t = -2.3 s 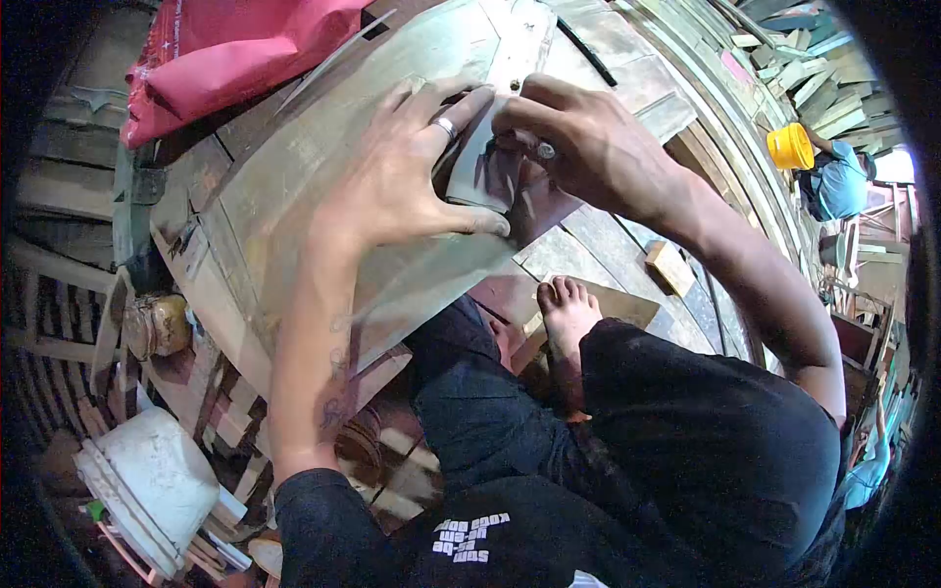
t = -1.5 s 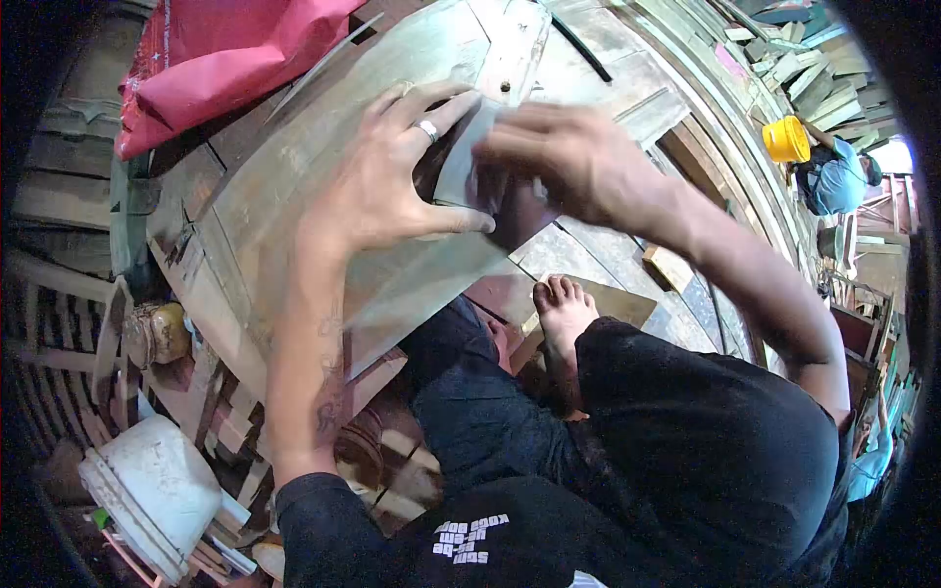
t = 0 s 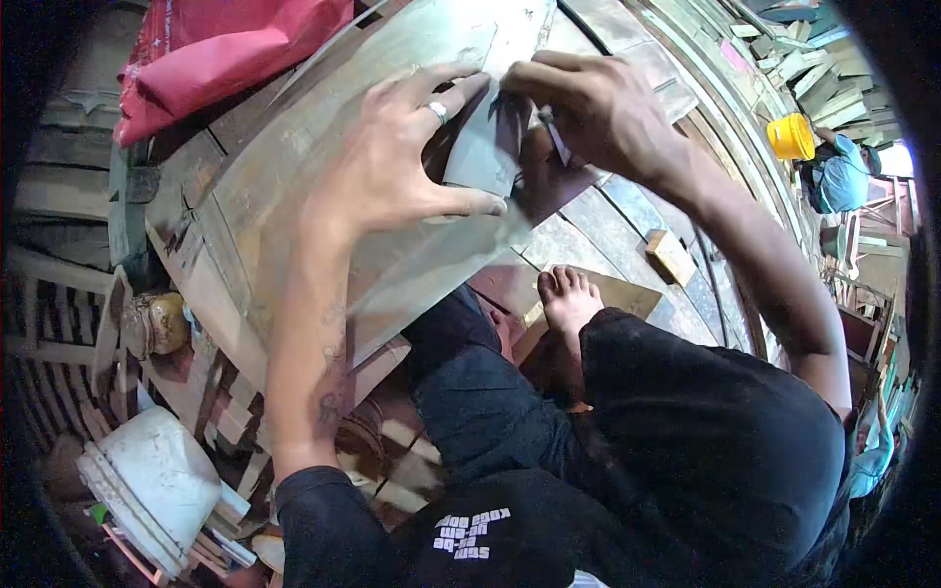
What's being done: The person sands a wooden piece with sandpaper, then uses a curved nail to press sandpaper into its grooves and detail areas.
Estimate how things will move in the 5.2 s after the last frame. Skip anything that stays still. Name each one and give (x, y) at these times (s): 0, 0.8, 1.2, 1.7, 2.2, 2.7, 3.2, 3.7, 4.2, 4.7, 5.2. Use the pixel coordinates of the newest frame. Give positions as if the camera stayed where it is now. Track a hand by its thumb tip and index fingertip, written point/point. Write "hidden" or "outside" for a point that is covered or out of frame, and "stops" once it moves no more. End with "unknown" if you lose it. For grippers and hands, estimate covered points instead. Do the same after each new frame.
straight metal nail: (554, 132) hidden hidden hidden hidden (550, 156) hidden hidden hidden (564, 125) (563, 132)
right hand: (537, 116)/(499, 79) (546, 141)/(510, 92) (541, 181)/(500, 151) (541, 175)/(497, 140) (546, 159)/(509, 112) (546, 156)/(514, 105) (542, 183)/(509, 141) (534, 201)/(497, 163) (536, 174)/(513, 127) (547, 153)/(529, 95) (549, 145)/(528, 104)

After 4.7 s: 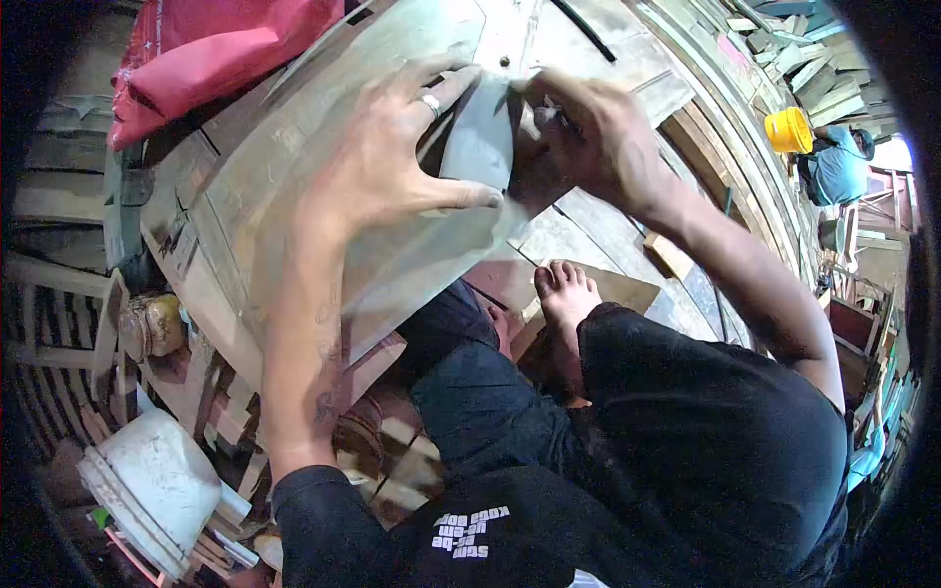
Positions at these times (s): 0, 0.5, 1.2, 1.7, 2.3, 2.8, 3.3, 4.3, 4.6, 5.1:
curved nail: hidden hidden hidden hidden hidden (502, 92) (513, 111) hidden hidden (495, 93)
straight metal nail: (556, 118) (555, 124) (552, 179) (562, 154) (545, 165) (549, 91) (557, 115) (545, 109) (558, 136) (530, 105)
left hand: (470, 190)/(476, 69) (464, 190)/(476, 71) (469, 191)/(477, 65) (466, 187)/(472, 66) (476, 194)/(473, 70) (482, 192)/(480, 66) (488, 198)/(480, 71) (471, 194)/(478, 69) stops
right hand: (539, 146)/(519, 88) (541, 138)/(519, 97) (526, 176)/(500, 142) (540, 158)/(523, 123) (541, 141)/(533, 133) (529, 95)/(527, 80) (533, 114)/(528, 98) (522, 124)/(513, 106) (526, 136)/(510, 112) (527, 113)/(515, 93)

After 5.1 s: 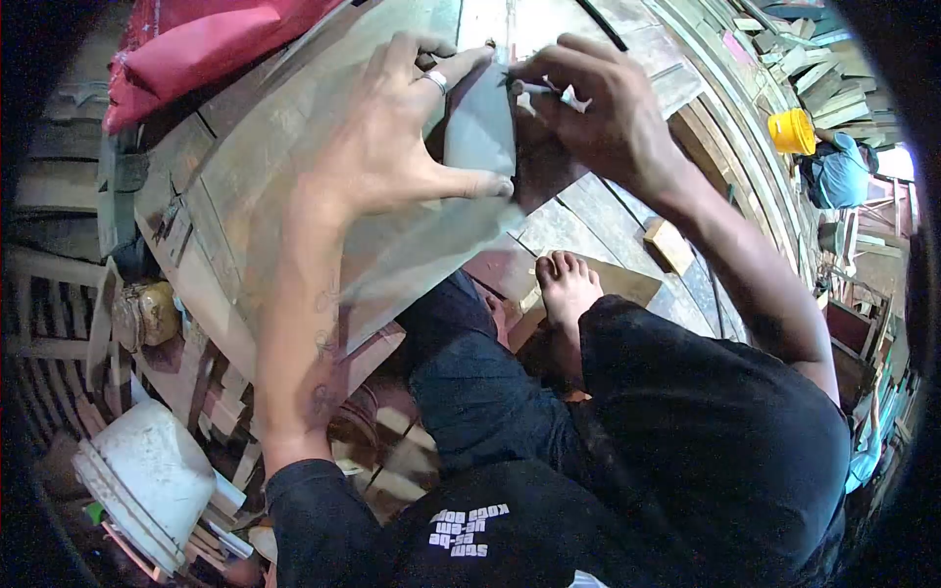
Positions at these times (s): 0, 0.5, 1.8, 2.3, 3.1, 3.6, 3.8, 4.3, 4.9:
straight metal nail: (541, 90) (565, 100) (582, 118) (567, 96) (546, 70) (574, 102) (562, 128) (561, 121) (554, 135)
left hand: (480, 178)/(485, 52) (478, 178)/(487, 52) (473, 163)/(472, 51) (480, 163)/(474, 52) (473, 159)/(476, 52) (489, 169)/(476, 55) (480, 159)/(470, 49) stops
right hand: (538, 99)/(526, 77) (533, 109)/(519, 79) (531, 119)/(527, 91) (528, 113)/(523, 80) (524, 97)/(510, 53) (537, 117)/(515, 74) (540, 139)/(517, 103) (532, 130)/(510, 91) (528, 140)/(509, 91)

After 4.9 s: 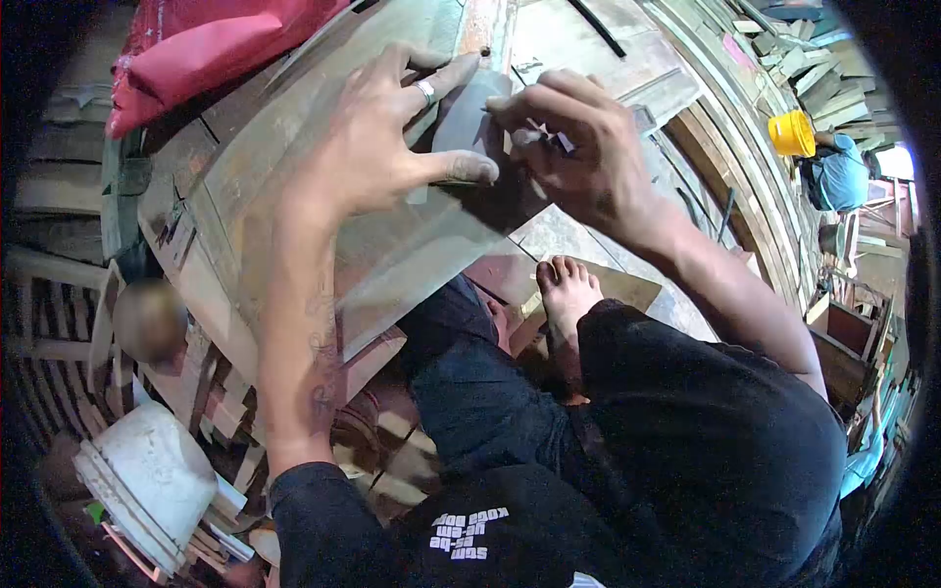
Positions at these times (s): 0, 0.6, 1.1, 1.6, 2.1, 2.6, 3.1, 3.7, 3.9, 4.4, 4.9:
folded gray sandpaper: (469, 122) (472, 121) (468, 118) (469, 121) (470, 124) (469, 126) (468, 137) (478, 154) (480, 148) (478, 132) (476, 132)
curved nail: hidden hidden (496, 109) hidden hidden hidden hidden (500, 84) (497, 95) (490, 109) (487, 91)
straight metal nail: (553, 141) (558, 126) (555, 127) (559, 127) (551, 94) (546, 86) (561, 103) (578, 125) (579, 122) hidden hidden
left hand: (477, 168)/(471, 58) (464, 163)/(471, 57) (481, 167)/(469, 59) (481, 176)/(473, 56) (465, 170)/(471, 54) (475, 172)/(464, 45) (483, 191)/(482, 49) (493, 148)/(484, 66) (480, 126)/(486, 77) (465, 154)/(466, 61) (473, 195)/(472, 53)
right hand: (527, 146)/(508, 98) (533, 137)/(525, 95) (529, 144)/(514, 97) (527, 136)/(511, 97) (525, 111)/(507, 72) (524, 91)/(487, 72) (524, 86)/(486, 66) (524, 123)/(523, 70) (525, 121)/(530, 68) (516, 80)/(526, 71) (502, 73)/(507, 50)

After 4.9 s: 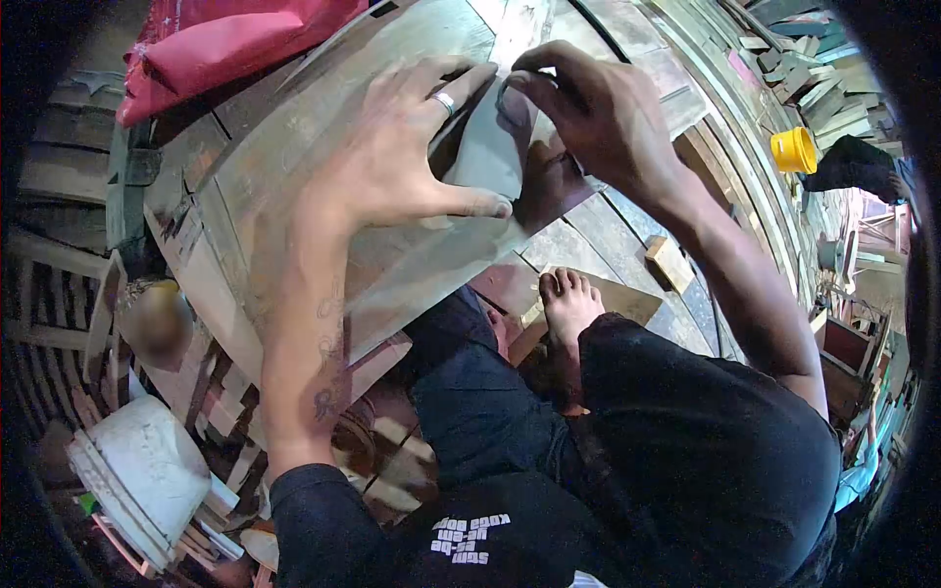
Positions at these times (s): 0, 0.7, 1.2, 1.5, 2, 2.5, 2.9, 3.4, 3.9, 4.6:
curved nail: (501, 103) (511, 122) hidden hidden hidden hidden hidden hidden hidden hidden
right hand: (518, 87)/(523, 64) (514, 101)/(521, 80) (514, 101)/(507, 78) (517, 137)/(491, 95) (531, 115)/(501, 64) (530, 122)/(492, 70) (510, 154)/(477, 114) (535, 113)/(501, 70) (529, 107)/(496, 56) (516, 154)/(484, 111)

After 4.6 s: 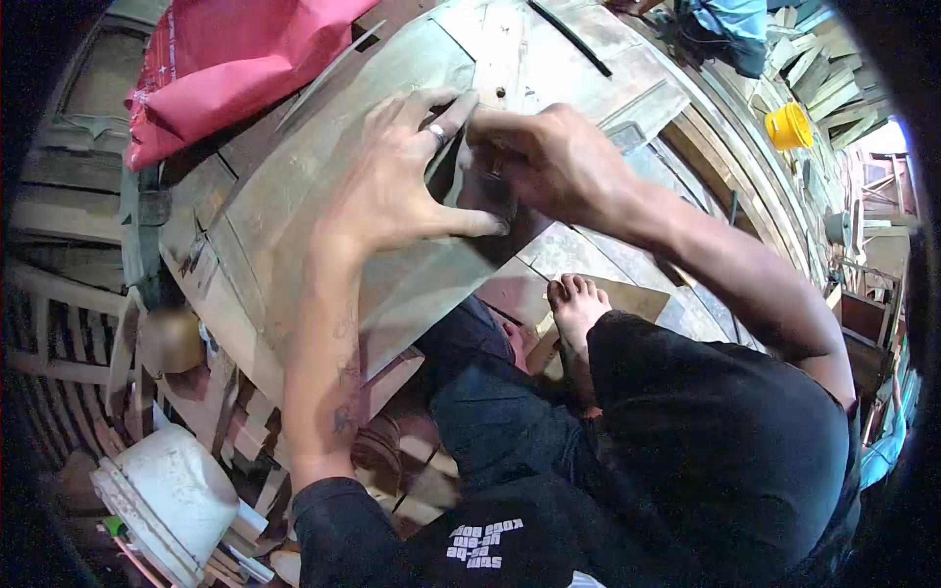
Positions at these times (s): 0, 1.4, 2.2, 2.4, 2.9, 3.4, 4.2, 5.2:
folded gray sandpaper: (482, 173) (476, 178) (483, 171) (487, 165) (488, 159) (487, 163) (482, 144) (482, 144)
curved nail: hidden hidden hidden hidden hidden hidden (496, 112) (516, 162)
left hand: (485, 219)/(469, 97) (477, 222)/(470, 102) (488, 215)/(466, 94) (486, 219)/(466, 99) (486, 217)/(470, 99) (488, 222)/(469, 98) (499, 168)/(482, 73) (487, 151)/(495, 125)
right hand: (503, 169)/(467, 132) (491, 163)/(464, 140) (501, 151)/(487, 133) (513, 131)/(498, 114) (502, 163)/(494, 127) (515, 158)/(497, 123) (520, 76)/(502, 121) (559, 120)/(533, 155)

